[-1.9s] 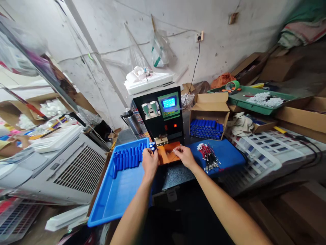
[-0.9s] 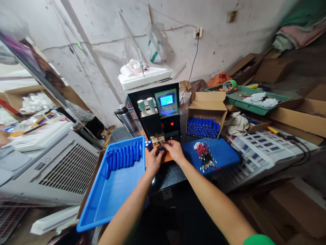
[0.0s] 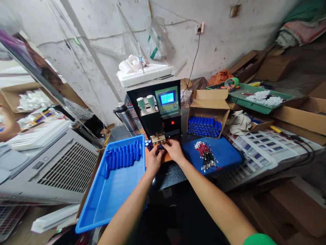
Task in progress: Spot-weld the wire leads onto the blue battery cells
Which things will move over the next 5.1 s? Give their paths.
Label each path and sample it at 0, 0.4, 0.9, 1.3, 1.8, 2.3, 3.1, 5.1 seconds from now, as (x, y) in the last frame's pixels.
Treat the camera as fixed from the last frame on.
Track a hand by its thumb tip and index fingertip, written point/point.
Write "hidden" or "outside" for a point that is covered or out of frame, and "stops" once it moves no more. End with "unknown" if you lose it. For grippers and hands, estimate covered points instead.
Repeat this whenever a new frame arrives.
red and black wire lead: (164, 144) (164, 143) (164, 144) (165, 146) (167, 147) (165, 152) (170, 147) (164, 144)
left hand: (165, 149)/(165, 146) (164, 149)/(165, 145) (164, 149)/(165, 146) (164, 150)/(164, 146) (163, 154)/(164, 155) (164, 154)/(165, 156) (165, 154)/(167, 148) (163, 149)/(164, 145)
right hand: (163, 143)/(163, 145) (162, 143)/(162, 146) (164, 146)/(165, 148) (165, 147)/(169, 152) (168, 144)/(171, 149) (165, 152)/(165, 153) (171, 143)/(173, 147) (162, 143)/(164, 147)

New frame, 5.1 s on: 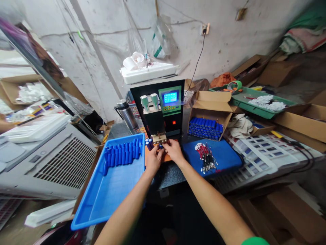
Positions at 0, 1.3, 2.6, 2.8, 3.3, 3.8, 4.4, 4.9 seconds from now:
blue battery cell: (161, 147) (169, 149) (218, 121) (215, 120) hidden hidden hidden hidden
red and black wire lead: (164, 144) (171, 150) (221, 123) hidden hidden hidden hidden hidden
left hand: (164, 149)/(164, 145) (167, 150)/(167, 145) (173, 155)/(173, 152) stops
right hand: (162, 143)/(164, 146) (169, 151)/(171, 148) (218, 126)/(220, 121) (215, 124)/(215, 118) (216, 123)/(216, 119) (207, 138)/(208, 141) (208, 131)/(208, 137) (208, 124)/(209, 130)

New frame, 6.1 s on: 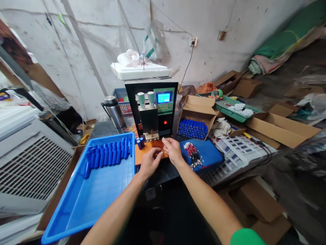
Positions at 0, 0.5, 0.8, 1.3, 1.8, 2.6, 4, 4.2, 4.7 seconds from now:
blue battery cell: (126, 149) (126, 149) (126, 149) (126, 149) (126, 149) (131, 147) (154, 146) stops
red and black wire lead: (163, 144) (162, 145) (159, 148) (159, 152) (160, 152) (163, 151) (157, 142) stops
left hand: (162, 153)/(162, 151) (160, 152)/(161, 152) (159, 151)/(159, 153) (158, 153)/(156, 157) (159, 154)/(157, 157) (142, 145)/(138, 147) (157, 147)/(157, 143) stops
right hand: (162, 138)/(165, 143) (162, 138)/(164, 144) (160, 145)/(160, 147) (159, 151)/(160, 153) (160, 152)/(162, 154) (163, 150)/(163, 152) (157, 141)/(156, 143) stops

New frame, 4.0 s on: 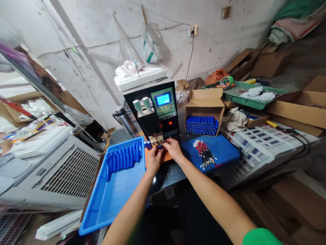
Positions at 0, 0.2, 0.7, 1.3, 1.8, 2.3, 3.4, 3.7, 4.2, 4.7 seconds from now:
red and black wire lead: (163, 144) (163, 144) (163, 143) (164, 143) (165, 145) (167, 145) (167, 148) (169, 147) (168, 145) (168, 144)
left hand: (163, 149)/(164, 144) (163, 149)/(164, 145) (163, 149)/(164, 145) (163, 149)/(164, 145) (162, 151)/(162, 145) (167, 157)/(166, 158) (165, 155)/(165, 154) (166, 156)/(167, 147) (164, 149)/(163, 146) (165, 148)/(164, 147)
right hand: (163, 142)/(163, 145) (162, 143)/(162, 145) (162, 143)/(161, 144) (162, 144)/(163, 146) (165, 145)/(166, 148) (167, 141)/(169, 143) (168, 145)/(170, 147) (169, 143)/(171, 145) stops

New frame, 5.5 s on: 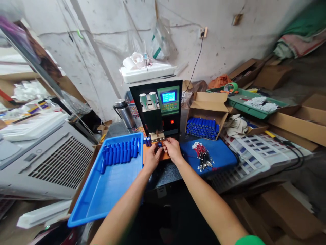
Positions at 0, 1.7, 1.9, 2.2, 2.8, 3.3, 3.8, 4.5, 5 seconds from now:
blue battery cell: (160, 145) (159, 145) (159, 146) (160, 147) (176, 141) (213, 121) hidden hidden hidden
red and black wire lead: (163, 142) (162, 142) (163, 143) (163, 147) (181, 142) hidden hidden hidden hidden
left hand: (162, 147)/(163, 144) (162, 147)/(163, 144) (162, 148)/(163, 145) (162, 148)/(163, 147) (169, 151)/(169, 145) (169, 152)/(169, 151) (171, 153)/(171, 153) stops
right hand: (163, 140)/(164, 143) (161, 141)/(161, 143) (162, 143)/(161, 144) (163, 148)/(163, 148) (181, 141)/(179, 140) (215, 125)/(214, 120) (214, 125)/(215, 120) (210, 133)/(208, 131) (185, 151)/(185, 150)

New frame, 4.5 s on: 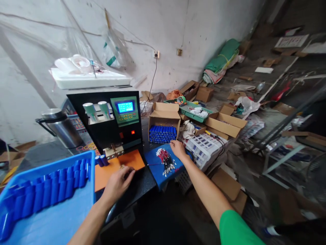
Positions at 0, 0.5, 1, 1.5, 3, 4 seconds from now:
blue battery cell: (83, 174) (83, 174) (83, 174) (83, 174) (78, 181) (112, 172)
red and black wire lead: (154, 164) (149, 167) (150, 157) (135, 167) (132, 170) (133, 167)
left hand: (135, 171)/(135, 172) (134, 172)/(135, 174) (134, 170)/(134, 171) (137, 174)/(138, 170) (97, 173)/(93, 175) (117, 173)/(117, 173)
right hand: (171, 142)/(170, 141) (151, 165)/(151, 164) (152, 155)/(153, 158) (140, 157)/(142, 158) (133, 167)/(134, 168) (132, 165)/(133, 167)

